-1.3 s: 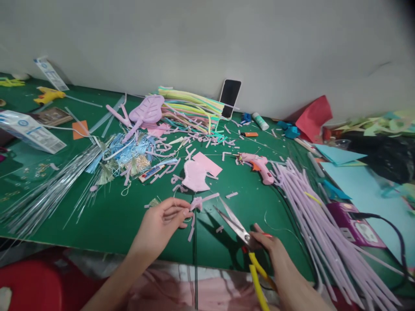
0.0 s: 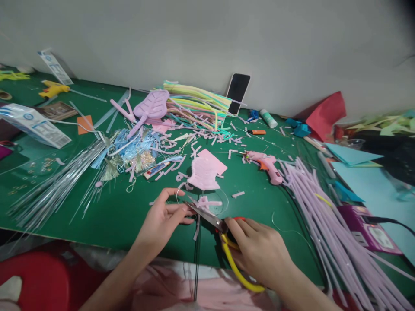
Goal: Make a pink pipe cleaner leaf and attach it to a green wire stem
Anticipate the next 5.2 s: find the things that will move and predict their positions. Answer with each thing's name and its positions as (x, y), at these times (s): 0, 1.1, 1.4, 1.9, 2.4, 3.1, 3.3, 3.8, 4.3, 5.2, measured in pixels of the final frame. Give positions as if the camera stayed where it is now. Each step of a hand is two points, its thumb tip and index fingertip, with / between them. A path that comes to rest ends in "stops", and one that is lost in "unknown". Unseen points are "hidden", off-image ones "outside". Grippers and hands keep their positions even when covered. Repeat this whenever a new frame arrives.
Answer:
scissors with red and yellow handles: (222, 227) (264, 207) stops
pink pipe cleaner leaf on green wire stem: (203, 175) (210, 167) (217, 167) (218, 170) (215, 171) (294, 190) (286, 173) (265, 155) (241, 146) (214, 148)
left hand: (191, 202)/(183, 196) (190, 200)/(183, 193) (200, 214)/(187, 199) (199, 208)/(190, 200) (207, 209)/(204, 214) (218, 196)/(230, 190) (211, 200)/(227, 191) (228, 189)/(222, 199) (222, 191)/(221, 199) (219, 191)/(211, 199)
right hand: (232, 235)/(227, 229) (245, 213)/(248, 202) (212, 215)/(214, 218) (210, 216)/(211, 221) (205, 216)/(208, 218) (313, 212)/(257, 177) (259, 182)/(242, 170) (249, 176)/(233, 175) (231, 192)/(229, 197) (231, 193)/(221, 194)

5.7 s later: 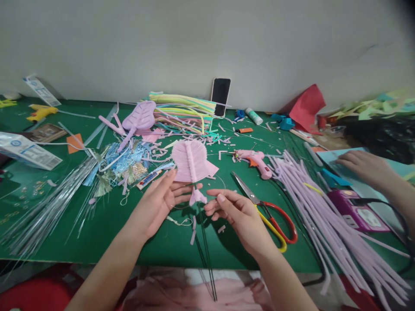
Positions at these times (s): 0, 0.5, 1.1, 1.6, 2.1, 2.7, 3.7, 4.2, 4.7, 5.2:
pink pipe cleaner leaf on green wire stem: (191, 162) (171, 158) (158, 156) (156, 156) (167, 159) (195, 161) (220, 163) (208, 162) (196, 171) (196, 171)
short pink pipe cleaner piece: hidden hidden (181, 185) (181, 185) (222, 176) (207, 190) (211, 204) (206, 201) (200, 193) (200, 193)
left hand: (179, 170)/(190, 174) (164, 167)/(172, 167) (151, 167)/(156, 165) (147, 168)/(151, 165) (159, 169)/(164, 166) (193, 188)/(182, 172) (198, 197)/(199, 186) (195, 193)/(199, 193) (171, 180)/(171, 182) (163, 175)/(158, 163)
right hand: (217, 195)/(207, 195) (223, 192)/(219, 187) (206, 186)/(204, 183) (186, 190)/(188, 187) (226, 181)/(220, 174) (220, 192)/(217, 192) (222, 193)/(220, 193) (215, 197)/(213, 191) (244, 188)/(243, 186) (297, 187)/(295, 192)

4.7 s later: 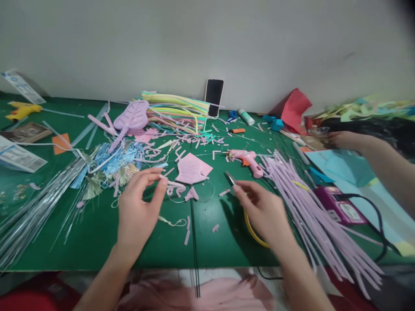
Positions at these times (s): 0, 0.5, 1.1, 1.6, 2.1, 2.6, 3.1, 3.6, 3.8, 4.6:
long pink pipe cleaner: hidden (306, 214) (251, 192) (228, 188) (245, 186) (237, 190) (240, 187) (239, 187) (240, 187) (264, 194)
left hand: (165, 180)/(164, 182) (157, 175)/(151, 163) (172, 174)/(175, 175) (181, 183)/(178, 176) (179, 180)/(179, 173) (182, 184)/(185, 180) (183, 187)/(186, 184) (183, 185)/(183, 186) (183, 184)/(183, 188) (192, 190)/(192, 191)
right hand: (237, 186)/(236, 185) (287, 185)/(284, 190) (233, 187)/(229, 189) (211, 185)/(205, 188) (250, 184)/(245, 187) (223, 186)/(218, 187) (230, 185)/(222, 188) (231, 184)/(223, 187) (228, 184)/(222, 186) (241, 184)/(241, 175)

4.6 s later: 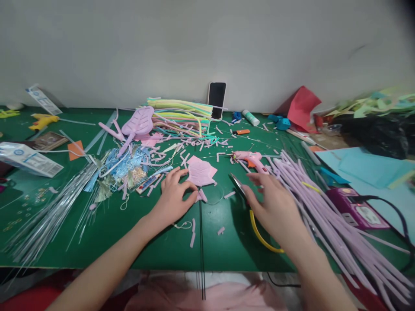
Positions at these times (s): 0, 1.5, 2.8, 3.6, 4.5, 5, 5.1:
pink pipe cleaner leaf on green wire stem: (200, 173) (220, 165) (234, 159) (222, 146) (207, 165) stops
short pink pipe cleaner piece: (202, 195) (211, 199) (213, 190) (205, 178) (203, 198) stops
left hand: (197, 193)/(197, 194) (217, 196)/(210, 207) (209, 202)/(215, 218) (202, 190)/(206, 201) (201, 168)/(195, 173) (200, 168)/(195, 172) (201, 167)/(196, 170)
right hand: (246, 186)/(246, 177) (208, 181)/(209, 186) (224, 164)/(219, 163) (243, 153)/(235, 160) (217, 171)/(218, 176) (219, 168)/(218, 174) (219, 168)/(217, 173)

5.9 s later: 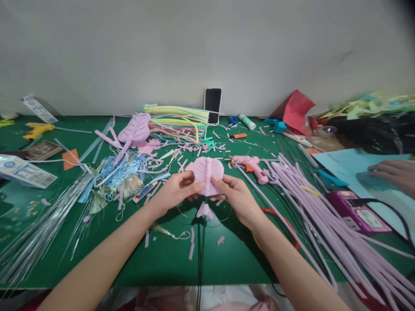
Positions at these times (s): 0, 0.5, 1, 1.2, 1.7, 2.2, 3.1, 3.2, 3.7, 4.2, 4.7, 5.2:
pink pipe cleaner leaf on green wire stem: (207, 176) (197, 163) (203, 146) (201, 148) (201, 148) (201, 142) (203, 146) (203, 146) (206, 148) (217, 138) (216, 140) (230, 132)
short pink pipe cleaner piece: (205, 211) (202, 193) (206, 177) (206, 178) (206, 178) (206, 178) (207, 178) (207, 179) (208, 180) (211, 174) (212, 174) (222, 162)
left hand: (207, 186)/(199, 188) (201, 180)/(192, 180) (203, 181)/(201, 182) (206, 184)/(199, 189) (205, 185)/(194, 193) (204, 184)/(195, 190) (206, 186)/(195, 190) (207, 186)/(195, 191) (205, 185)/(194, 193) (217, 199)/(216, 205) (216, 201)/(214, 204) (222, 213)/(221, 206)
right hand: (212, 178)/(205, 180) (210, 181)/(207, 182) (213, 179)/(212, 180) (213, 180)/(211, 180) (212, 181)/(210, 179) (211, 184)/(205, 180) (215, 177)/(208, 191) (212, 181)/(209, 192) (212, 183)/(211, 191) (216, 179)/(211, 185) (210, 184)/(206, 184) (219, 175)/(215, 171)

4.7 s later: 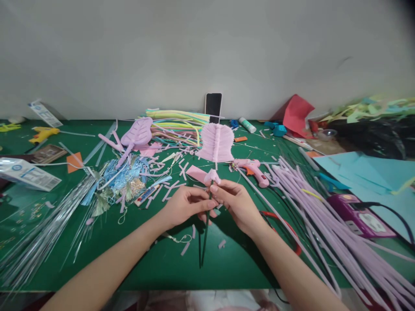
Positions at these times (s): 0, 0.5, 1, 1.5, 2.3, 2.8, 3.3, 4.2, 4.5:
pink pipe cleaner leaf on green wire stem: (217, 143) (231, 136) (224, 138) (195, 155) (195, 155) (196, 155) (196, 153) (204, 147) (204, 149)
short pink pipe cleaner piece: (213, 177) (223, 165) (220, 165) (201, 182) (201, 183) (201, 185) (201, 183) (205, 180) (205, 181)
left hand: (218, 204)/(216, 207) (223, 216)/(222, 209) (205, 183)/(203, 191) (183, 166)/(184, 165) (185, 166)/(184, 164) (186, 167)/(185, 166) (181, 163)/(185, 163) (203, 185)/(202, 174) (204, 184)/(202, 175)
right hand: (211, 187)/(207, 187) (220, 179)/(216, 174) (216, 184)/(213, 179) (202, 200)/(198, 197) (208, 187)/(207, 194) (210, 189)/(206, 195) (209, 188)/(206, 193) (211, 190)/(209, 179) (209, 191)/(210, 185)

